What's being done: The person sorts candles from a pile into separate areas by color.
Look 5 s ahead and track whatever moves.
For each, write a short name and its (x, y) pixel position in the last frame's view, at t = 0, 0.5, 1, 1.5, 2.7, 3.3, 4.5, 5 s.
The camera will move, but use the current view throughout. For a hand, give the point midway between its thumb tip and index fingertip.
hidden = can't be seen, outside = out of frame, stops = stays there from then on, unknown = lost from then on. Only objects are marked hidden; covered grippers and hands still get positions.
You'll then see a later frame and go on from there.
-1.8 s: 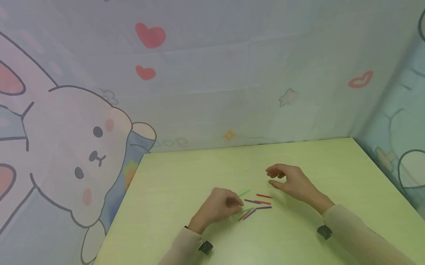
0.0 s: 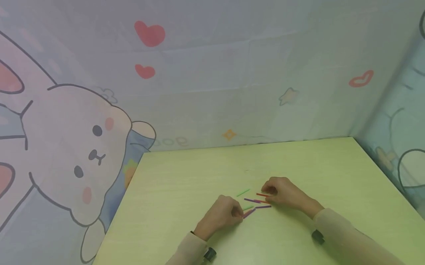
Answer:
red candle: (247, 213) (246, 215) (238, 200) (206, 173) (167, 175) (171, 179) stops
left hand: (239, 212) (237, 211) (231, 198) (201, 174) (166, 175) (170, 178) (176, 173) (199, 168)

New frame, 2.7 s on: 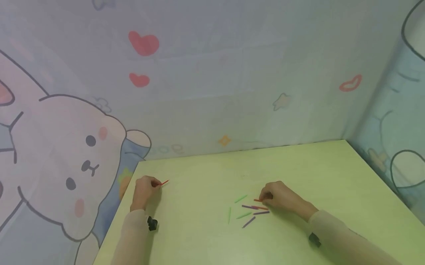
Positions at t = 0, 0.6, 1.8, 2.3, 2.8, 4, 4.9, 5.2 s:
red candle: (261, 200) (261, 200) (261, 200) (260, 193) (261, 193) (263, 194) (232, 170) (222, 171)
left hand: (163, 183) (167, 186) (172, 181) (195, 175) (230, 185) (259, 204) (259, 208) (257, 211)
right hand: (257, 198) (257, 198) (257, 197) (257, 191) (257, 191) (258, 191) (231, 170) (220, 170)

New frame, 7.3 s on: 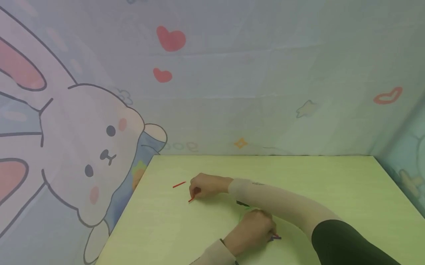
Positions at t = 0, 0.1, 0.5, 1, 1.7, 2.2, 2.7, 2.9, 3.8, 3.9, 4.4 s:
red candle: hidden hidden (275, 239) (273, 239) (273, 239) (273, 239) (273, 238) (273, 238) (239, 201) (227, 194) (190, 182)
left hand: (269, 227) (269, 228) (266, 230) (267, 230) (266, 231) (266, 231) (267, 231) (267, 231) (239, 198) (228, 192) (194, 181)
right hand: (194, 193) (194, 194) (194, 194) (195, 194) (202, 183) (229, 166) (256, 166) (263, 169) (279, 189) (278, 194) (277, 208)

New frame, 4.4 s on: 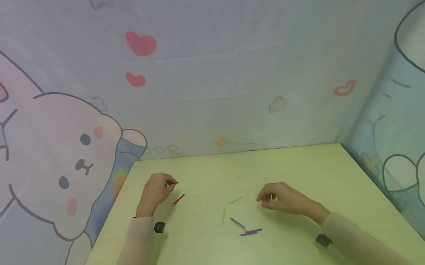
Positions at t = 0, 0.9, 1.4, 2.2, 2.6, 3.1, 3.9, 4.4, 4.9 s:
red candle: (179, 199) (179, 199) (179, 199) (176, 195) (173, 193) stops
red candle: (173, 183) (171, 191) (172, 192) (172, 191) (172, 190) (172, 190) (172, 189) (171, 190) (169, 191)
purple candle: (254, 230) (254, 230) (252, 231) (252, 230) (252, 229) (250, 215) (232, 171) (226, 169) (227, 171)
left hand: (177, 182) (175, 189) (176, 189) (177, 192) (174, 190) (173, 190) (173, 190) (181, 188) (220, 204)
right hand: (257, 199) (250, 223) (250, 226) (250, 225) (250, 224) (248, 211) (231, 170) (224, 167) (224, 169)

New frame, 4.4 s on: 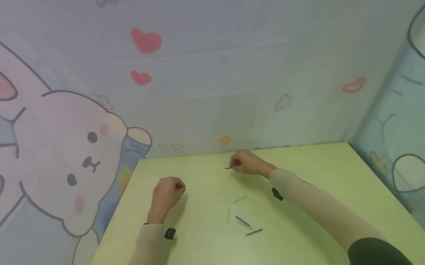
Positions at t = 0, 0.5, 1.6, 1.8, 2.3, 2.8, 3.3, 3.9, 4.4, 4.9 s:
purple candle: (254, 232) (254, 232) hidden hidden (257, 232) (258, 229) (261, 229) (243, 198) (230, 171) (232, 170)
left hand: (186, 186) (225, 203) (256, 226) (255, 225) (252, 226) (250, 223) (250, 224) (237, 195) (226, 170) (228, 168)
right hand: (229, 166) (229, 167) (232, 169) (233, 169) (234, 169) (236, 168) (243, 167) (254, 176) (266, 186) (269, 191)

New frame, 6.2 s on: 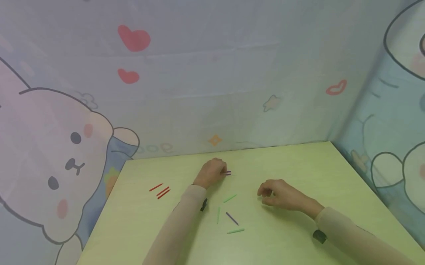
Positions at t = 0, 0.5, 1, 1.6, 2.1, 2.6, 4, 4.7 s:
purple candle: (232, 219) (232, 219) (232, 219) (231, 216) (230, 216) (235, 213) (235, 162) (227, 162)
left hand: (223, 171) (222, 172) (224, 173) (224, 179) (223, 185) (225, 187) (228, 194) (225, 197)
right hand: (256, 194) (252, 197) (238, 205) (229, 214) (230, 213) (236, 209) (235, 162) (225, 162)

